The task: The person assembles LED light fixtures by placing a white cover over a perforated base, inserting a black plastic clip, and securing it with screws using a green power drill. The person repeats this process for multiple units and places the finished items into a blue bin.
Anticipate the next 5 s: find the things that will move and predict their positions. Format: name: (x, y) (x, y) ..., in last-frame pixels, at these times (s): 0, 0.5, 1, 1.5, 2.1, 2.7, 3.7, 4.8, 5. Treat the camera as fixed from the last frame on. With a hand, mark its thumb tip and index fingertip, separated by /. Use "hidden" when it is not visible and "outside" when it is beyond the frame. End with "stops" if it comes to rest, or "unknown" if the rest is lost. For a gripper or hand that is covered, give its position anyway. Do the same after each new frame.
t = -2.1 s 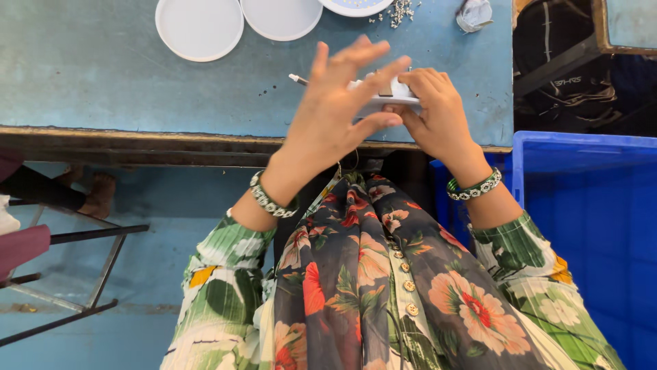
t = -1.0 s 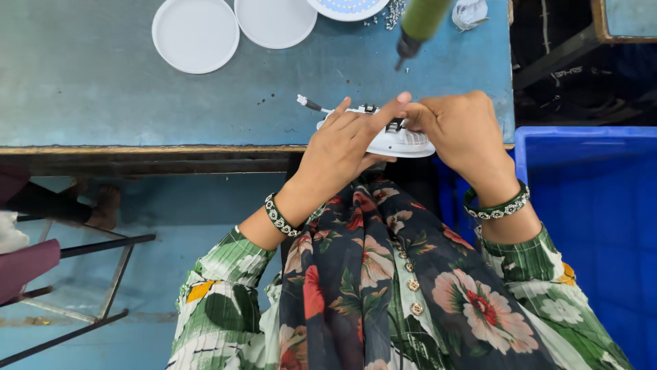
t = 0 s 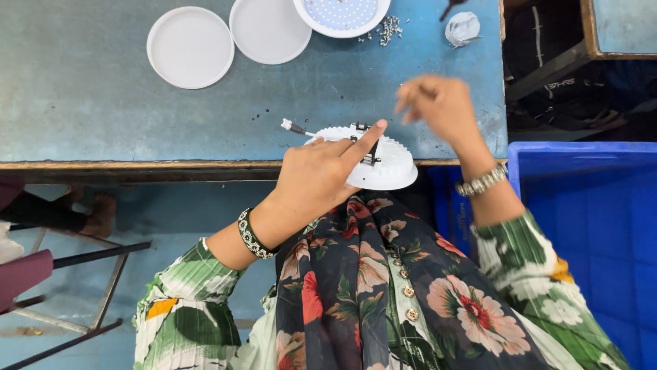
white round LED light fixture: (364, 160) (371, 152) (368, 150) (368, 150) (362, 151) (367, 147) (367, 143) (374, 141) (375, 140)
green power drill: (452, 6) (452, 6) (452, 6) (452, 6) hidden hidden (525, 86) (499, 143) (495, 143)
left hand: (362, 182)/(381, 120) (357, 173)/(384, 109) (362, 172)/(381, 107) (360, 166)/(382, 106) (377, 165)/(381, 103) (376, 156)/(379, 94) (367, 154)/(380, 85) (367, 150)/(378, 81) (371, 148)/(378, 80)
right hand: (408, 91)/(400, 95) (400, 30)/(407, 29) (436, 54)/(434, 53) (432, 179)/(433, 177) (380, 166)/(379, 160) (374, 159)/(379, 147) (512, 94)/(531, 51) (495, 173)/(477, 120) (480, 171)/(468, 119)

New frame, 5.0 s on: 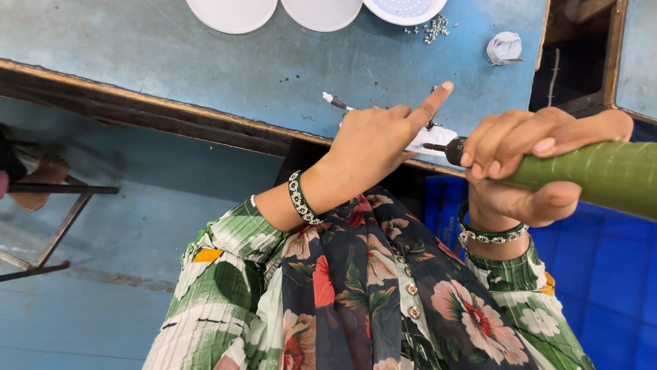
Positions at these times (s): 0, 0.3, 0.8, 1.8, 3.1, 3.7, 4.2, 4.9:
white round LED light fixture: (421, 139) (425, 137) (408, 129) (498, 178) (467, 344) hidden hidden hidden
white LED base with black clips: (404, 8) (404, 8) (404, 8) (404, 8) (404, 8) (409, 1) outside (431, 120)
green power drill: (570, 170) (574, 168) (614, 72) hidden (606, 77) stops
left hand: (410, 146)/(447, 79) (414, 145)/(451, 81) (405, 143)/(429, 77) (478, 163)/(463, 154) (372, 163)/(377, 144) (366, 113)/(371, 92) (381, 19)/(392, 16) (357, 137)/(365, 138)
right hand: (573, 194)/(558, 140) (569, 174)/(560, 136) outside/(617, 45) (499, 239)/(498, 220) (456, 314)/(457, 315) (460, 306)/(459, 303) (530, 283)/(523, 277) (531, 231)/(527, 225)

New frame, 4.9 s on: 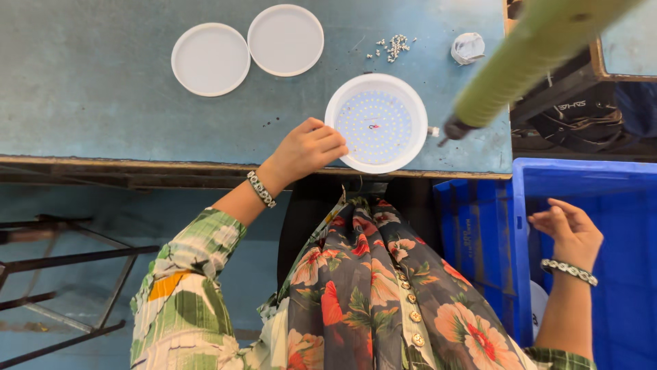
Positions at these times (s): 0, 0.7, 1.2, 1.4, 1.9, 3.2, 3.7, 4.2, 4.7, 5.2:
white round diffuser cover: (210, 60) (222, 63) (241, 116) (247, 118) (326, 129) (385, 141) (385, 117) (379, 118) stops
left hand: (335, 150)/(342, 149) (241, 94)/(235, 88) (210, 122)/(215, 119) (220, 133)/(224, 129) (279, 141)/(289, 134) (330, 153)/(332, 121) (349, 144)/(341, 111) (348, 143)/(335, 110) (354, 140)/(335, 110) (359, 153)/(340, 119)
right hand: (555, 208)/(550, 202) (493, 219)/(537, 200) (494, 216)/(539, 198) (505, 212)/(537, 196) (381, 209)/(404, 150) (444, 144)/(433, 119) (415, 146)/(422, 94) (412, 137)/(418, 100) (411, 129)/(416, 102) (411, 143)/(412, 112)

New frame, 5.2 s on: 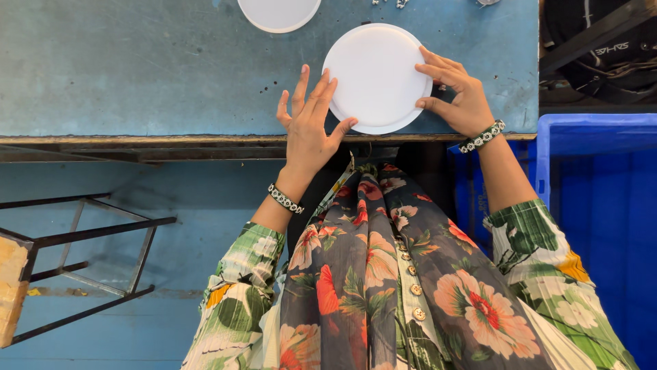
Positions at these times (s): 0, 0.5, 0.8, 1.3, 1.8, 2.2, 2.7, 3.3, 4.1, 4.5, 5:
white LED base with black clips: (377, 79) (377, 79) (377, 79) (383, 73) (392, 86) (413, 122) (435, 161) (430, 149) (402, 151) (404, 151) (410, 154)
white round diffuser cover: (377, 77) (378, 84) (379, 84) (381, 64) (382, 71) (391, 111) (425, 135) hidden hidden hidden hidden
left hand: (356, 121)/(333, 82) (355, 117)/(336, 92) (372, 87)/(358, 44) (343, 48)/(319, 36) (341, 63)/(327, 53) (351, 112)/(329, 73) (422, 145)/(428, 95) (415, 166)/(437, 126) (426, 170)/(439, 126) (424, 168)/(438, 127) (411, 164)/(438, 128)
right hand: (415, 105)/(417, 68) (407, 111)/(413, 75) (392, 94)/(401, 52) (409, 56)/(432, 26) (413, 56)/(432, 57) (413, 108)/(421, 75) (433, 134)/(451, 108) (436, 141)/(445, 134) (444, 132)/(454, 134) (443, 133)/(451, 133) (440, 136)/(449, 135)

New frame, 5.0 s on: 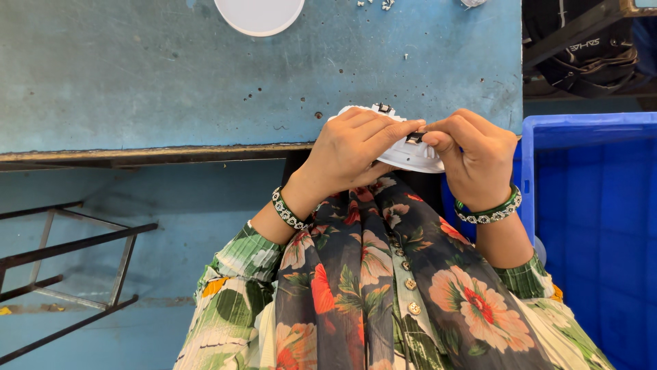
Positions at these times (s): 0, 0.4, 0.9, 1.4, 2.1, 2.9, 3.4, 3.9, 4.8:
white LED base with black clips: (398, 143) (397, 143) (388, 146) (388, 147) (389, 145) (379, 150) (386, 147) (391, 130) (392, 134)
green power drill: (504, 43) (504, 43) (504, 43) (504, 43) (504, 43) (504, 43) hidden hidden (517, 16)
small silver screw: (404, 57) (404, 57) (404, 57) (404, 57) (403, 109) (401, 174) hidden hidden hidden
left hand: (393, 159)/(419, 122) (398, 162)/(419, 121) (394, 171)/(410, 121) (378, 168)/(401, 109) (391, 168)/(402, 100) (400, 170)/(417, 108) (408, 158)/(417, 96) (395, 141)/(404, 67) (391, 145)/(402, 67)
right hand: (421, 130)/(430, 129) (420, 132)/(429, 129) (403, 124)/(438, 92) (421, 47)/(418, 43) (466, 53)/(465, 50) (410, 178)/(411, 165) (408, 165)/(408, 154) (397, 132)/(418, 117) (519, 8)/outside

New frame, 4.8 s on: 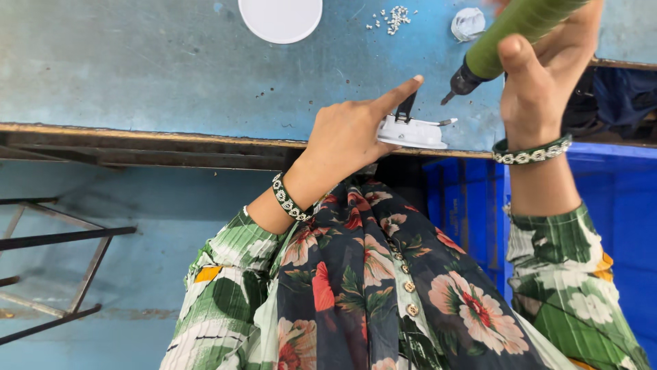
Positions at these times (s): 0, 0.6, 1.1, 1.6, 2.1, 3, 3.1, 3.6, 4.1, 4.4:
white LED base with black clips: (402, 132) (400, 132) (400, 133) (406, 128) (401, 121) (378, 76) (374, 74) (380, 71) (363, 81) (377, 96)
white round diffuser cover: hidden hidden hidden hidden hidden (386, 89) (379, 86) (380, 71) (369, 94) hidden
green power drill: (513, 36) (561, 90) (553, 84) (546, 98) (525, 97) (485, 26) (471, 26) hidden hidden hidden
left hand: (399, 143)/(417, 72) (403, 148)/(415, 75) (407, 147)/(418, 74) (404, 143)/(420, 68) (402, 136)/(415, 60) (374, 93)/(369, 44) (359, 96)/(351, 58) (338, 100)/(324, 70) (372, 94)/(363, 42) (385, 111)/(392, 69)
right hand: (517, 29)/(538, 3) (528, 78)/(553, 54) (510, 75)/(536, 53) (492, 90)/(528, 68) (501, 83)/(525, 58) outside outside (411, 97)/(413, 75) (382, 92)/(390, 69) (383, 108)/(391, 83)

